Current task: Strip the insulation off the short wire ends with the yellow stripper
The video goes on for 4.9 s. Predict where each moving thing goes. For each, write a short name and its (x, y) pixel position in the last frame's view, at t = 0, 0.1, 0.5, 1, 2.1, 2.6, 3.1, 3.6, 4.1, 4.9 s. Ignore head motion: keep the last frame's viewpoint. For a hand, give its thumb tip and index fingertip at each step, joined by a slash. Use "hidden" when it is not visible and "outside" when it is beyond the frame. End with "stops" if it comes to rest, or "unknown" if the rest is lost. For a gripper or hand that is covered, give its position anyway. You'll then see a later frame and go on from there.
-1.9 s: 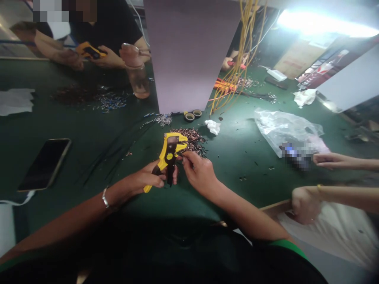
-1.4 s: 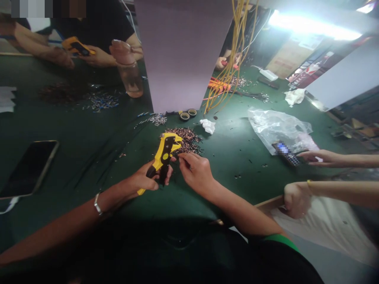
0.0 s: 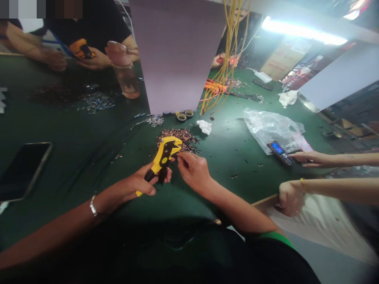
yellow and black wire stripper: (163, 161) (164, 160) (164, 159) (163, 159) (163, 160) (164, 161) (160, 157) (158, 151) (155, 151) (154, 149)
short thin black wire: (176, 155) (176, 155) (175, 155) (180, 153) hidden hidden hidden (220, 138) (179, 150) (182, 150)
left hand: (153, 193)/(171, 172) (152, 192)/(171, 171) (153, 192)/(172, 167) (152, 191)/(171, 165) (154, 190)/(172, 165) (155, 190)/(172, 164) (155, 185)/(167, 170) (149, 185)/(165, 167) (152, 183)/(164, 161) (152, 185)/(166, 167)
right hand: (180, 158)/(174, 158) (180, 159)/(174, 158) (181, 158)/(174, 158) (186, 155)/(179, 155) (256, 148)/(253, 150) (259, 148)/(255, 148) (260, 147)/(256, 147) (227, 143)/(222, 143) (182, 152)/(178, 153) (185, 150)/(181, 151)

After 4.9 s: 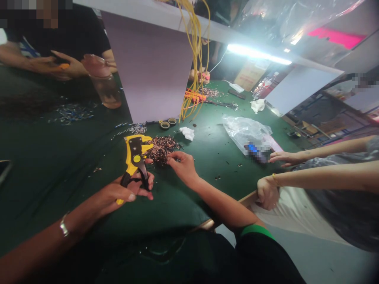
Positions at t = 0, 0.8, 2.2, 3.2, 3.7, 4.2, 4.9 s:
yellow and black wire stripper: (136, 159) (138, 160) (137, 164) (131, 165) (127, 164) (123, 160) (124, 153)
short thin black wire: (166, 158) (168, 157) (165, 165) (159, 171) (119, 181) (158, 165) (158, 167)
left hand: (135, 197)/(149, 176) (134, 198)/(151, 163) (129, 207)/(154, 168) (124, 207)/(150, 170) (123, 204)/(143, 182) (122, 203)/(145, 164) (121, 194)/(147, 164)
right hand: (169, 158)/(165, 159) (171, 158)/(166, 158) (169, 164)/(166, 167) (165, 172)/(161, 176) (127, 182)/(116, 188) (162, 164)/(158, 166) (163, 166)/(158, 169)

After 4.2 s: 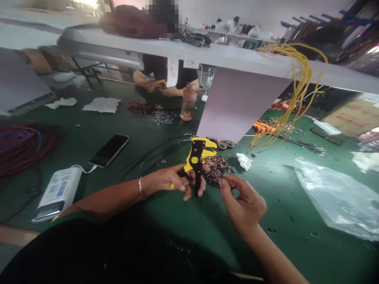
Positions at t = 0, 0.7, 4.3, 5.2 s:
yellow and black wire stripper: (194, 160) (198, 156) (202, 163) (198, 160)
left hand: (184, 193)/(208, 171) (187, 186)/(211, 172) (190, 193)/(200, 185) (187, 186)/(210, 172)
right hand: (226, 178)/(222, 178) (229, 180)/(225, 181) (209, 189)/(210, 188) (227, 174)/(224, 175)

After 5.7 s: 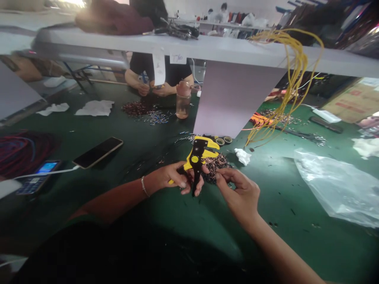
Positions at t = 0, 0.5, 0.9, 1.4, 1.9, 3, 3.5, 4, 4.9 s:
left hand: (185, 187)/(207, 173) (183, 184)/(206, 171) (183, 181)/(206, 165) (183, 181)/(206, 164) (180, 185)/(205, 173) (182, 185)/(206, 173) (182, 186)/(205, 174) (179, 186)/(203, 176) (179, 187)/(203, 177)

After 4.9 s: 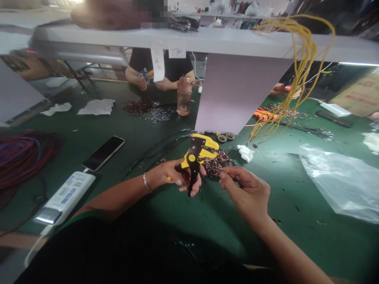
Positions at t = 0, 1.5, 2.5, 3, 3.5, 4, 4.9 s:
yellow and black wire stripper: (191, 159) (198, 160) (207, 164) (206, 168) (206, 164) (204, 160) (203, 160)
short thin black wire: (219, 172) (218, 166) (214, 167) (214, 165) (213, 163) (213, 162) (214, 160)
left hand: (180, 185)/(205, 174) (188, 187)/(208, 173) (196, 186)/(204, 180) (194, 174)/(202, 157) (193, 175)/(202, 159) (195, 176)/(201, 168) (194, 183)/(205, 171)
right hand: (223, 173)/(219, 174) (224, 169)/(217, 169) (219, 170)/(213, 172) (212, 173)/(212, 177) (211, 170)/(210, 171) (213, 166)/(209, 168) (217, 164)/(212, 169)

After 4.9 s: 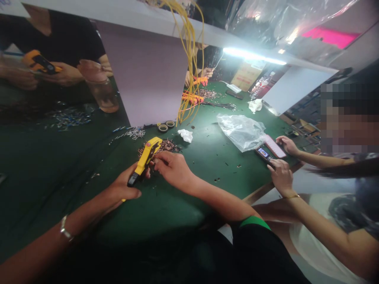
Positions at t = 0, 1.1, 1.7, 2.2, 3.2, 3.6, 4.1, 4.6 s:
short thin black wire: (153, 157) (157, 157) (161, 160) (168, 164) (171, 168) (171, 168) (168, 168) (167, 161)
left hand: (139, 191)/(149, 172) (139, 192)/(150, 173) (135, 194)/(150, 168) (133, 199)/(154, 169) (138, 200)/(155, 171) (140, 195)/(156, 169) (138, 191)/(155, 171) (126, 198)/(152, 170)
right hand: (157, 161)/(153, 167) (158, 161)/(157, 162) (165, 160)/(163, 163) (169, 164)/(169, 169) (171, 169)/(172, 171) (171, 169)/(173, 170) (167, 168)/(169, 169) (168, 163)/(168, 166)

